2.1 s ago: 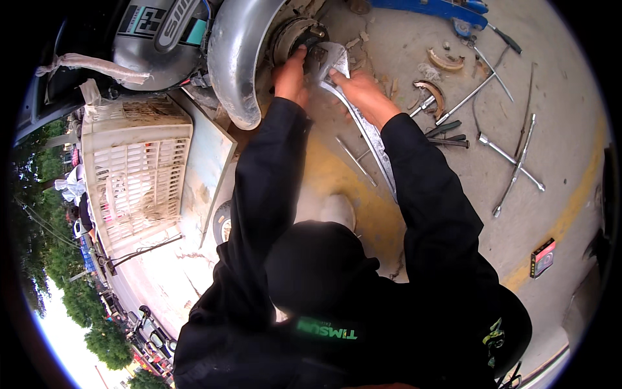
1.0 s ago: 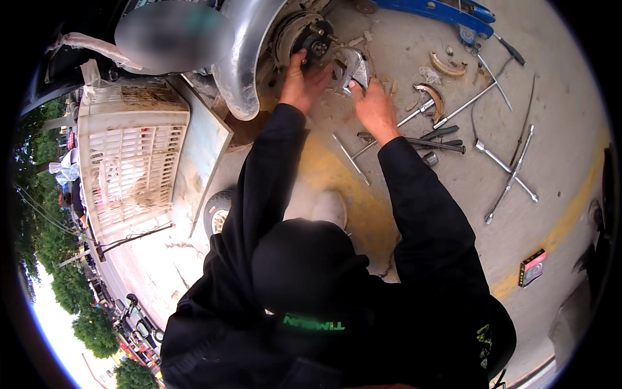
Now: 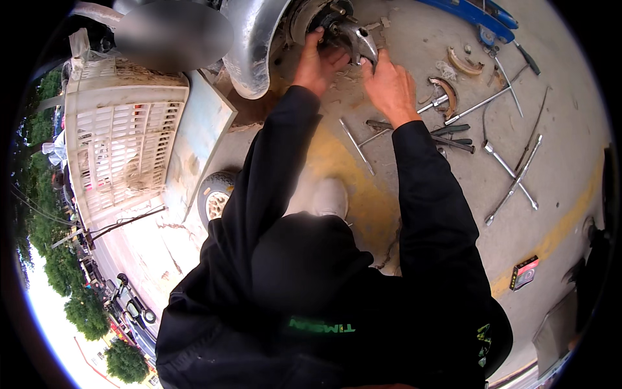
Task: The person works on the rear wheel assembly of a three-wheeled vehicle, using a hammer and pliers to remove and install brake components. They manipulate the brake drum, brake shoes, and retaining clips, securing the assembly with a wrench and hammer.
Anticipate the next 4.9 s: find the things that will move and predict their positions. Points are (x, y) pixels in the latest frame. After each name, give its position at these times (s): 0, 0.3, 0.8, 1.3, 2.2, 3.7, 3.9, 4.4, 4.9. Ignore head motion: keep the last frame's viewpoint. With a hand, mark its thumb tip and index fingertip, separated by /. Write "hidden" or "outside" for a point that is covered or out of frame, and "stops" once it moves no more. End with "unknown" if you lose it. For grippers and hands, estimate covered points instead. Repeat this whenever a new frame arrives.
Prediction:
large silver adjustable wrench: (364, 49) (364, 47) (361, 45) (365, 70) (368, 47) (386, 120) (367, 56) (362, 45) (359, 43)
right hand: (363, 60)/(379, 61) (360, 57)/(376, 62) (353, 54)/(374, 62) (356, 53)/(368, 71) (366, 60)/(384, 63) (364, 67)/(369, 82) (364, 66)/(380, 71) (363, 63)/(381, 60) (364, 61)/(377, 58)

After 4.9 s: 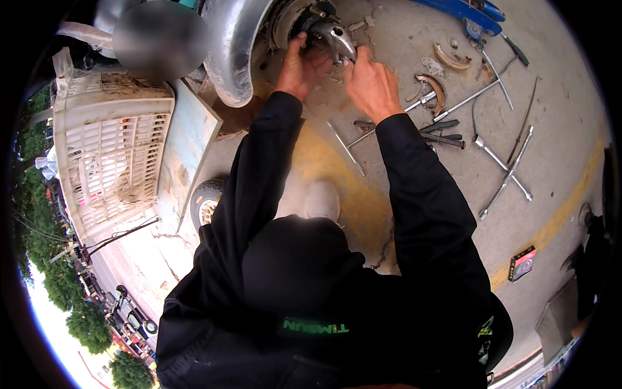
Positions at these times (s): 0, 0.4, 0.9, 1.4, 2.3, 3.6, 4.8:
large silver adjustable wrench: (342, 45) (344, 44) (344, 42) (366, 103) (354, 52) (409, 118) (471, 186)
ball-peen hammer with wooden handle: (432, 152) (432, 152) (432, 152) (432, 152) (432, 152) (432, 152) (449, 181)
long steel chisel: (431, 137) (431, 137) (431, 137) (431, 137) (431, 137) (431, 137) (405, 79)
left hand: (303, 34)/(314, 39) (303, 35)/(316, 40) (302, 34)/(316, 39) (305, 34)/(323, 35) (301, 34)/(316, 38) (294, 42)/(310, 45) (416, 100)/(409, 98)
right hand: (348, 63)/(361, 58) (339, 58)/(362, 62) (339, 52)/(361, 61) (348, 48)/(338, 74) (351, 55)/(364, 68) (392, 76)/(400, 107) (429, 163)/(435, 169)

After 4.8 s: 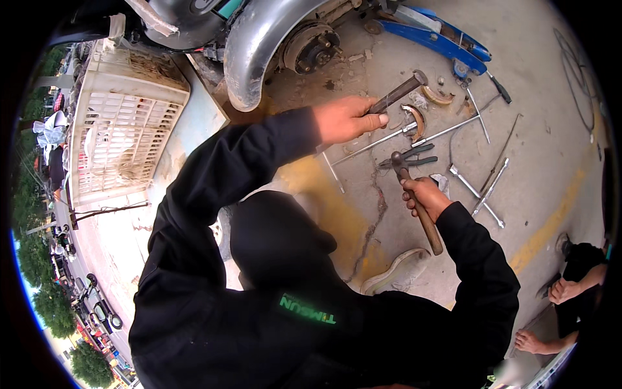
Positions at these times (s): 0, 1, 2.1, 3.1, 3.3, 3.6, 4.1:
ball-peen hammer with wooden handle: (416, 199) (494, 97) (396, 47) hidden (487, 19) hidden (489, 139)
long steel chisel: (379, 105) (413, 74) (377, 54) (361, 46) (361, 36) (363, 32) (392, 77)
left hand: (387, 124)/(382, 123) (444, 92)/(427, 83) (407, 58)/(408, 46) (398, 23)/(382, 49) (392, 14)/(381, 38) (392, 12)/(384, 29) (433, 70)/(413, 81)
right hand: (399, 183)/(405, 189) (463, 79)/(460, 73) (382, 41)/(389, 25) unknown

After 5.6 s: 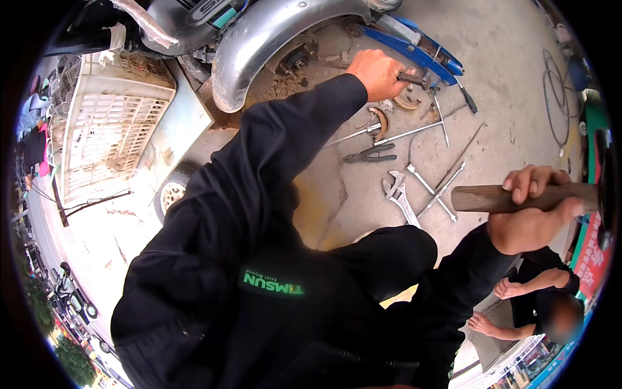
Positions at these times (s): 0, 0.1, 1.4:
ball-peen hammer with wooden handle: (539, 198) (513, 174) (464, 153)
long steel chisel: (379, 72) (377, 70) (353, 50)
left hand: (406, 78)/(392, 75) (407, 81)/(393, 78) (388, 42)/(373, 53)
right hand: (579, 204)/(550, 166) (545, 182)/(513, 161) (468, 141)/(445, 145)

